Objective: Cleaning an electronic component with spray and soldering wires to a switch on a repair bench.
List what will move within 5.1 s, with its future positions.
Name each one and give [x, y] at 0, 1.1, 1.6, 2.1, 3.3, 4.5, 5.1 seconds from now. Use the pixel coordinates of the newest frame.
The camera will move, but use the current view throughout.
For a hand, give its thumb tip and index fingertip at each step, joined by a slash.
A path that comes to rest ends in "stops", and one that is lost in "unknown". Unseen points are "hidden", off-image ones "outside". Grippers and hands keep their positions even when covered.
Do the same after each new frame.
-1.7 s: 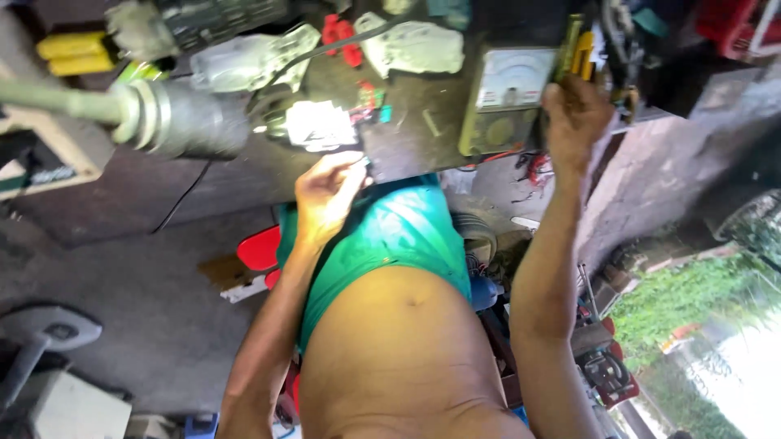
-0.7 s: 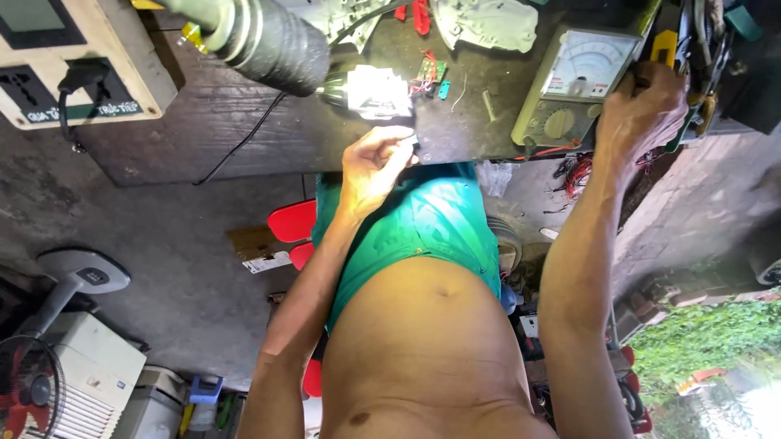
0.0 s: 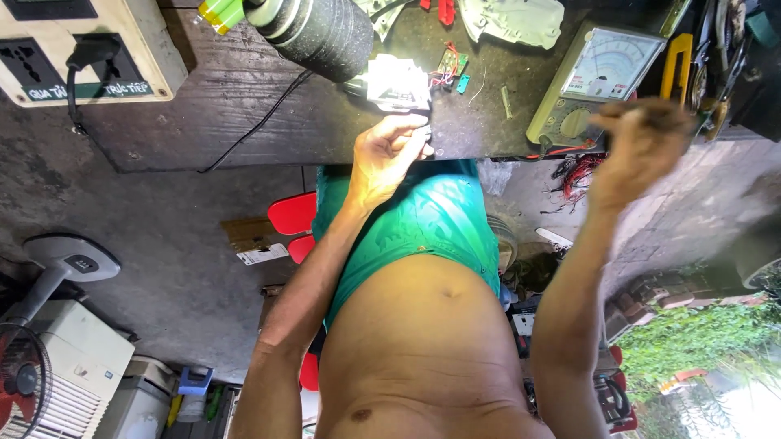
metal tweezers: [622, 117] [460, 161] [460, 160] [459, 158] stops
right hand: [637, 108]/[653, 99] [442, 150]/[448, 153] [442, 149]/[448, 153] [441, 148]/[447, 153] [433, 146]/[436, 152] [434, 145]/[438, 150] [439, 142]/[438, 145]

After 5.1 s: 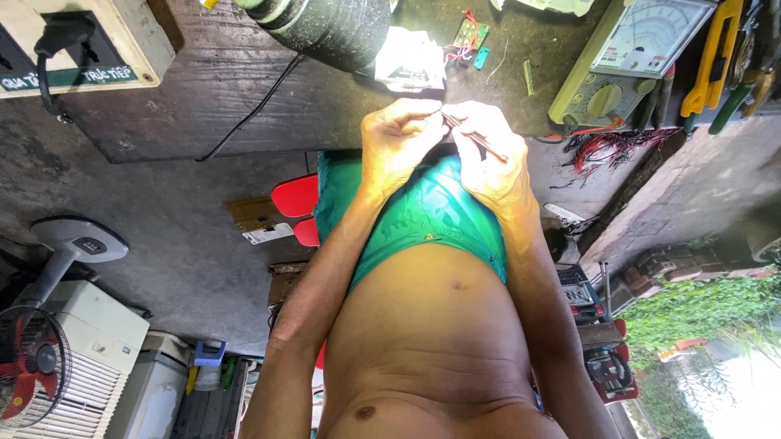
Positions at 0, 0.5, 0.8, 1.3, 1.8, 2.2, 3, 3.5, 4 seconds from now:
metal tweezers: [476, 138] [473, 143] [472, 143] [472, 144] [470, 146] [469, 146] [526, 129] [472, 131] [474, 133]
left hand: [445, 122]/[438, 106] [444, 122]/[440, 106] [444, 120]/[438, 105] [442, 120]/[438, 105] [443, 121]/[438, 106] [443, 122]/[437, 107] [440, 123]/[437, 105] [441, 130]/[436, 116] [439, 136]/[437, 122]
right hand: [456, 126]/[455, 129] [449, 127]/[448, 131] [453, 128]/[454, 133] [448, 127]/[448, 133] [449, 126]/[449, 130] [447, 124]/[448, 126] [504, 124]/[502, 125] [452, 130]/[451, 119] [446, 134]/[448, 123]

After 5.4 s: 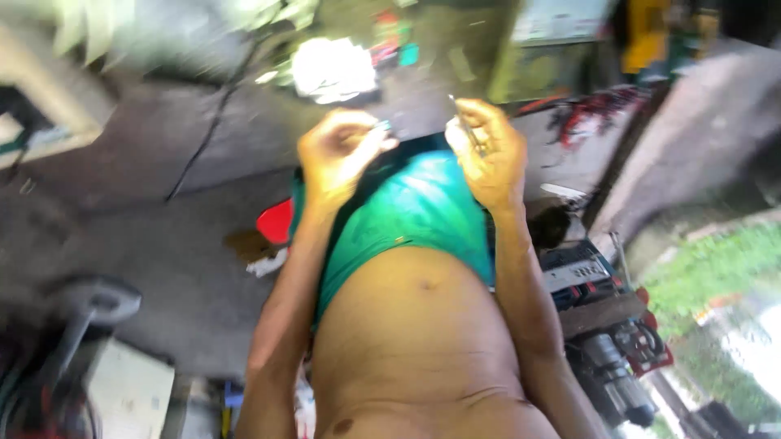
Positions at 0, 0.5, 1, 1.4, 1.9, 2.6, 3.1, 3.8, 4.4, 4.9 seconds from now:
small blue switch: [386, 127] [382, 124] [402, 126] [399, 141] [379, 143] [384, 148] [384, 157] [397, 176] [406, 187] [403, 188]
metal tweezers: [467, 127] outside hidden hidden hidden hidden hidden hidden hidden hidden
pair of multimeter test probes: [597, 63] [597, 63] [598, 43] [594, 65] [593, 66] [510, 130] [481, 145] [484, 190] stops
left hand: [384, 133]/[377, 122] [380, 124]/[372, 122] [398, 132]/[386, 122] [394, 150]/[385, 139] [380, 151]/[380, 127] [374, 154]/[379, 134] [374, 162]/[379, 143] [389, 181]/[392, 163] [395, 194]/[401, 173] [393, 196]/[400, 173]
right hand: [455, 128]/[462, 106] [673, 6]/outside [629, 34]/[580, 68] [606, 63]/[589, 67] [607, 64]/[593, 67] [502, 117]/[509, 108] [448, 118]/[450, 102] [468, 181]/[462, 174] [462, 179]/[449, 179] [461, 180]/[448, 182]

